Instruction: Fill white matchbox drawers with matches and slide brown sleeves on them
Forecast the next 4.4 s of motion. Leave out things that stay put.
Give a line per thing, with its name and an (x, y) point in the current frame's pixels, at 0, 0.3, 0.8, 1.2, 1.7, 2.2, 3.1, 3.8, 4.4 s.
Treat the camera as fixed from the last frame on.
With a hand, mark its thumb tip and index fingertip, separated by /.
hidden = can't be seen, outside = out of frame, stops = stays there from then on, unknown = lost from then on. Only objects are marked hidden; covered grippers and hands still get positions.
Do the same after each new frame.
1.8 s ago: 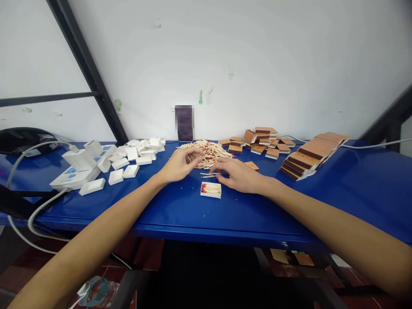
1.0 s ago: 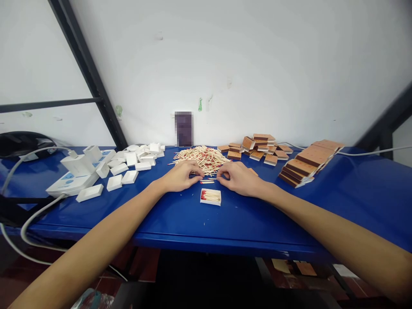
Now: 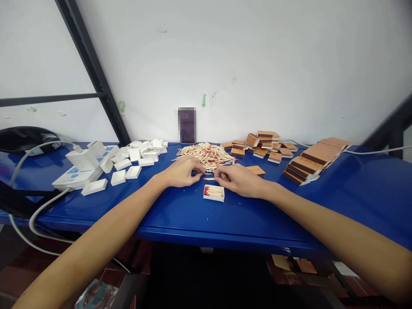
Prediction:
left hand: (200, 175)/(205, 177) (200, 173)/(207, 175) (209, 166)/(213, 165) (211, 169)/(210, 166) (202, 162)/(200, 163) (202, 170)/(202, 174) (202, 171)/(203, 172) (201, 171)/(209, 172) (199, 170)/(210, 173)
right hand: (218, 179)/(219, 182) (216, 175)/(215, 178) (213, 169)/(212, 171) (214, 173)/(216, 174) (213, 181)/(212, 184) (222, 171)/(216, 172) (218, 174)/(216, 176) (222, 174)/(221, 173) (225, 174)/(226, 171)

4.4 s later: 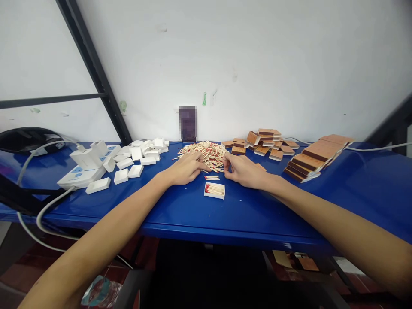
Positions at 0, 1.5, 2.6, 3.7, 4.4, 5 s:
left hand: (200, 168)/(211, 171) (210, 166)/(209, 167) (204, 169)/(206, 172) (208, 177)/(207, 178) stops
right hand: (226, 172)/(227, 169) (222, 169)/(223, 167) (220, 178)/(216, 176) (217, 178)/(212, 179) stops

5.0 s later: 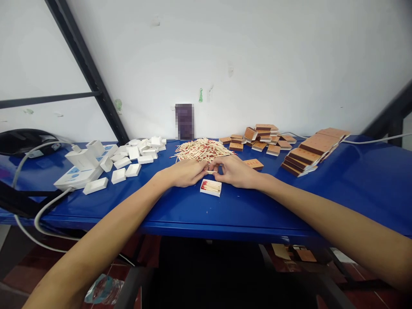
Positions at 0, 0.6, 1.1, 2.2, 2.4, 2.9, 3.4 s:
brown matchbox sleeve: (254, 164) (254, 164) hidden (233, 181) stops
small bunch of matches: (211, 172) (211, 185) (213, 182) stops
left hand: (207, 173)/(205, 172) (209, 186)/(203, 186) (208, 193)/(204, 183) (212, 191)/(207, 183) (211, 191)/(208, 184) (211, 190)/(215, 176) (210, 188)/(216, 173)
right hand: (216, 175)/(211, 173) (220, 188)/(213, 188) (225, 175)/(218, 173) (231, 189)/(226, 180) (231, 189)/(226, 181) (230, 189)/(223, 178) (229, 190)/(225, 177)

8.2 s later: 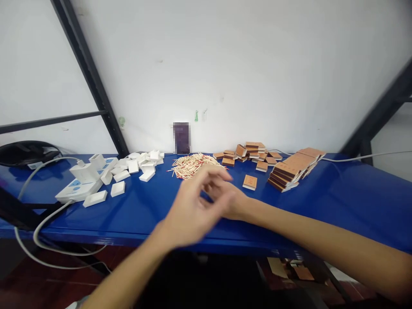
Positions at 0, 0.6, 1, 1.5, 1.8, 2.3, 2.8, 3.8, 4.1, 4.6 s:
left hand: (228, 200)/(227, 186) (190, 166)/(182, 169) (186, 180)/(189, 180) (194, 182)/(199, 181) (198, 185)/(200, 185) (198, 183)/(199, 185) (197, 182)/(199, 184) (189, 177)/(196, 179) (189, 180)/(195, 180) (193, 183)/(195, 183)
right hand: (201, 199)/(199, 194) (219, 187)/(217, 186) (209, 184)/(212, 185) (212, 185)/(213, 188) (210, 183)/(212, 187) (212, 183)/(213, 187) (219, 183)/(216, 187) (220, 184)/(216, 187) (220, 186)/(218, 188) (214, 189)/(215, 191)

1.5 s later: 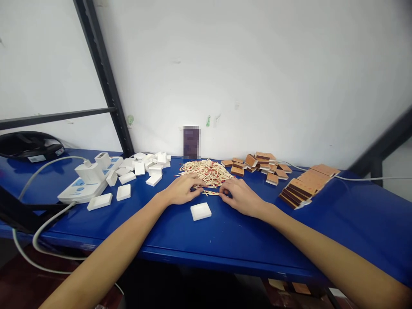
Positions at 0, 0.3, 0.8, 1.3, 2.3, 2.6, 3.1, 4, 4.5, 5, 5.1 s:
left hand: (203, 189)/(207, 188) (207, 193)/(209, 193) (206, 190)/(207, 192) (206, 189)/(207, 191) (198, 184)/(204, 185) (197, 187)/(203, 187) (202, 190)/(203, 190) (205, 194)/(205, 194) (200, 187)/(201, 188) (192, 194)/(193, 196) (191, 195)/(193, 197)
right hand: (221, 194)/(222, 197) (219, 192)/(220, 196) (221, 191)/(221, 195) (228, 193)/(225, 196) (229, 193)/(225, 196) (229, 195)/(227, 197) (224, 199)/(224, 200) (216, 202)/(215, 204) (213, 195)/(212, 196) (221, 198)/(221, 201) (221, 198)/(221, 202)

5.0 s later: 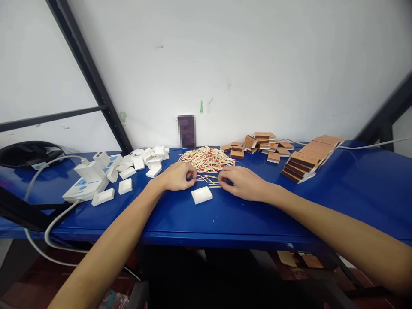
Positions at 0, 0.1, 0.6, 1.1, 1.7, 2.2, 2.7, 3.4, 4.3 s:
white matchbox drawer: (202, 195) (202, 195) (202, 195) (202, 195) (202, 195) (209, 202) (217, 205) stops
left hand: (192, 181)/(193, 183) (191, 182)/(193, 184) (191, 185)/(194, 187) (197, 189)/(193, 190) (201, 190)/(205, 190) (203, 183)/(203, 184) (209, 190)/(206, 191) stops
right hand: (221, 181)/(221, 184) (221, 182)/(222, 185) (220, 187)/(220, 189) (219, 186)/(220, 189) (215, 189)/(215, 191) (215, 199)/(205, 195) (219, 185)/(220, 188) (219, 182)/(217, 184) (216, 180)/(213, 182)

